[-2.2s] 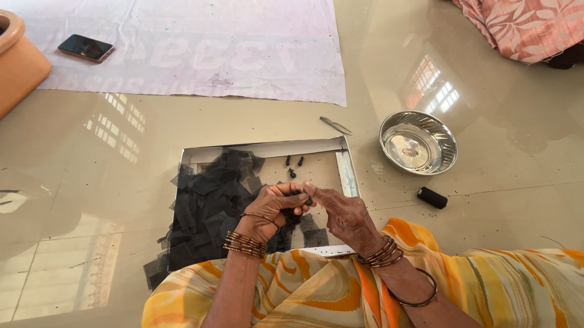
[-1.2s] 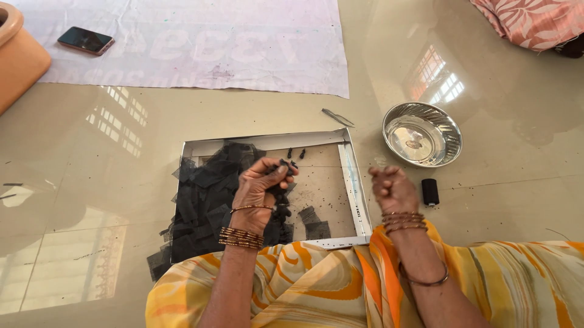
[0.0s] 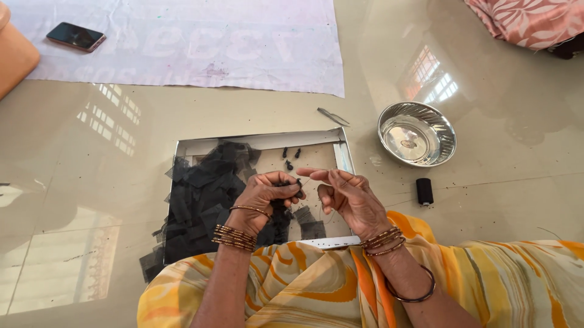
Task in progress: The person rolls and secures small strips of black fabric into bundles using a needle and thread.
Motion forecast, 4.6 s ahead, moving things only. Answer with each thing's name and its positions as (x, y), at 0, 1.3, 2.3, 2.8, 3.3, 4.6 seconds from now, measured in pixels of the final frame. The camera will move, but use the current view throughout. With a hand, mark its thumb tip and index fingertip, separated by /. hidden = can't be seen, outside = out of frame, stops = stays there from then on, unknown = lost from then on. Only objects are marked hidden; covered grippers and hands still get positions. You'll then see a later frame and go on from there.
black fabric garland bundle: (287, 200) (291, 204) (290, 197) (276, 192) (274, 191) (279, 196)
left hand: (295, 184)/(296, 184) (304, 192)/(303, 190) (299, 181)/(297, 180) (283, 174)/(280, 174) (280, 169)/(279, 172) (288, 176)/(290, 179)
right hand: (332, 170)/(315, 178) (328, 207)/(301, 177) (314, 198)/(307, 167) (379, 168)/(384, 164) (387, 173)/(381, 166) (310, 169)/(312, 164)

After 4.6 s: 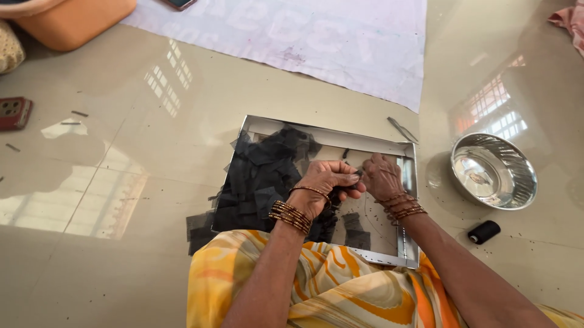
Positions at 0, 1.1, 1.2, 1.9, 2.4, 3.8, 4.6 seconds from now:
black fabric garland bundle: (339, 191) (361, 194) (360, 196) (360, 193) (359, 194) (353, 194) (360, 197)
left hand: (355, 175)/(355, 178) (377, 188)/(376, 183) (380, 189)/(377, 185) (380, 185)/(375, 184) (379, 185)/(375, 184) (374, 186)/(370, 185) (379, 189)/(377, 186)
right hand: (363, 173)/(366, 168) (390, 192)/(390, 188) (390, 192)/(389, 189) (386, 192)/(379, 193) (386, 192)/(379, 194) (386, 210)/(378, 211) (375, 214)/(369, 217)

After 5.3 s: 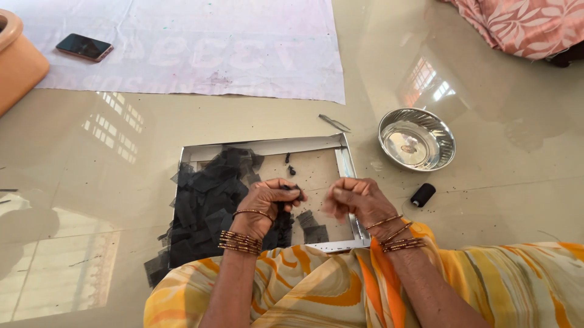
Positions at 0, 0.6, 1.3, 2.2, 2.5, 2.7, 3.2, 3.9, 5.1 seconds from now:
black fabric garland bundle: (287, 202) (298, 208) (297, 208) (291, 203) (283, 195) (263, 188) (299, 200) (292, 207) (297, 206)
left hand: (294, 191)/(296, 190) (314, 199)/(311, 196) (310, 200)/(306, 193) (302, 188)/(303, 186) (285, 177)/(283, 175) (262, 168)/(259, 165) (310, 191)/(307, 188) (307, 195)/(306, 194) (313, 200)/(315, 195)
right hand: (334, 193)/(329, 199) (331, 189)/(322, 180) (327, 209)/(308, 185) (326, 210)/(313, 188) (338, 204)/(330, 192) (351, 199)/(343, 202) (366, 185)/(360, 185) (381, 166)/(377, 159) (335, 213)/(312, 187)

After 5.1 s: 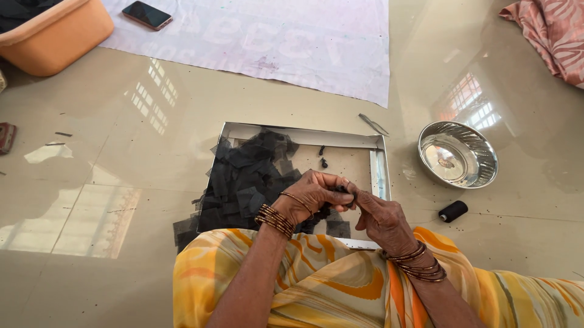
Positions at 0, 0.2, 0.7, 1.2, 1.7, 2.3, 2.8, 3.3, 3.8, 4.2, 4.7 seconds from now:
black fabric garland bundle: (330, 200) (328, 198) (330, 194) (323, 191) (320, 192) (306, 183) (303, 194) (315, 191) (325, 193) stops
small rolled black fabric bud: (324, 163) (324, 163) (324, 163) (324, 163) hidden hidden hidden (351, 178) (346, 184) stops
left hand: (348, 197)/(351, 192) (344, 190)/(346, 188) (344, 186)/(345, 182) (335, 180)/(336, 178) (336, 182)/(337, 181) (319, 162)/(319, 168) (320, 167)/(321, 169) (338, 184)/(335, 183) (344, 187)/(342, 183) stops
right hand: (366, 213)/(349, 184) (362, 208)/(351, 180) (357, 201)/(355, 176) (437, 176)/(441, 163) (402, 193)/(393, 188) (453, 185)/(454, 192) (337, 184)/(336, 177) (355, 184)/(354, 179) (358, 186)/(354, 184) (352, 189)/(349, 183) (348, 189)/(348, 188)

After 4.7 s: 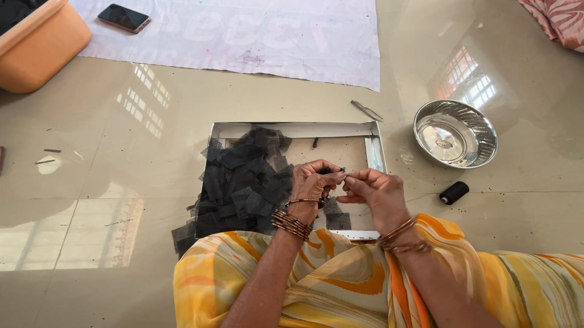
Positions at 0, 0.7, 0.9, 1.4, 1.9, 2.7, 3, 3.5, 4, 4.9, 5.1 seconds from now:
black fabric garland bundle: (325, 184) (325, 187) (322, 184) (323, 187) (314, 184) (338, 182) (333, 181) (344, 203) (337, 194) (343, 204) (337, 200)
small rolled black fabric bud: (344, 176) (346, 184) (344, 182) (339, 179) (334, 175) (353, 179) (348, 178) (361, 203) (353, 191) hidden hidden
left hand: (345, 175)/(340, 174) (345, 180)/(341, 182) (343, 179)/(338, 179) (341, 192)/(338, 191) (329, 172)/(326, 172) (348, 172)/(347, 173) (345, 173)/(342, 174) (359, 196)/(356, 196) (352, 189)/(351, 186) (358, 199)/(358, 195) (354, 193)/(354, 192)
right hand: (350, 180)/(350, 178) (348, 194)/(339, 185) (363, 185)/(355, 189) (342, 193)/(333, 167) (369, 180)/(362, 188) (387, 169)/(380, 176) (383, 176)/(374, 181) (365, 182)/(362, 192) (377, 171)/(366, 154) (379, 208)/(356, 182) (380, 211)/(358, 189)

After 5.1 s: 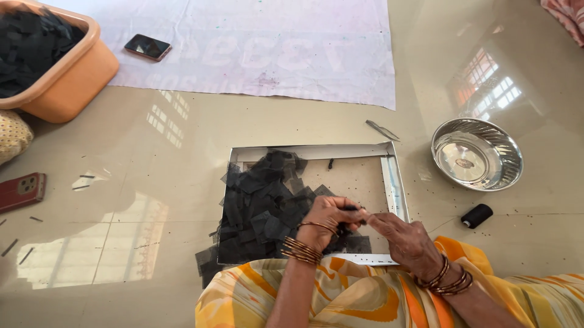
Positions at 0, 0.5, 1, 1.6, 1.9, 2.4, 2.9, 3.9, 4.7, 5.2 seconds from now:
black fabric garland bundle: (347, 221) (346, 209) (350, 211) (327, 196) (346, 205) (338, 198) (344, 203) (346, 202) (339, 201) (334, 198)
left hand: (364, 214)/(364, 212) (353, 193)/(352, 192) (359, 196)/(360, 194) (338, 184)/(336, 186) (360, 196)/(357, 195) (352, 188)/(349, 187) (357, 193)/(354, 190) (351, 191)/(354, 188) (349, 186)/(349, 185) (343, 181)/(342, 180)
right hand: (391, 233)/(368, 211) (394, 207)/(388, 189) (445, 188)/(449, 184) (516, 196)/(509, 202) (384, 207)/(378, 179) (421, 181)/(400, 169) (377, 214)/(356, 185) (376, 219)/(346, 197) (375, 209)/(364, 195) (458, 176)/(465, 163)

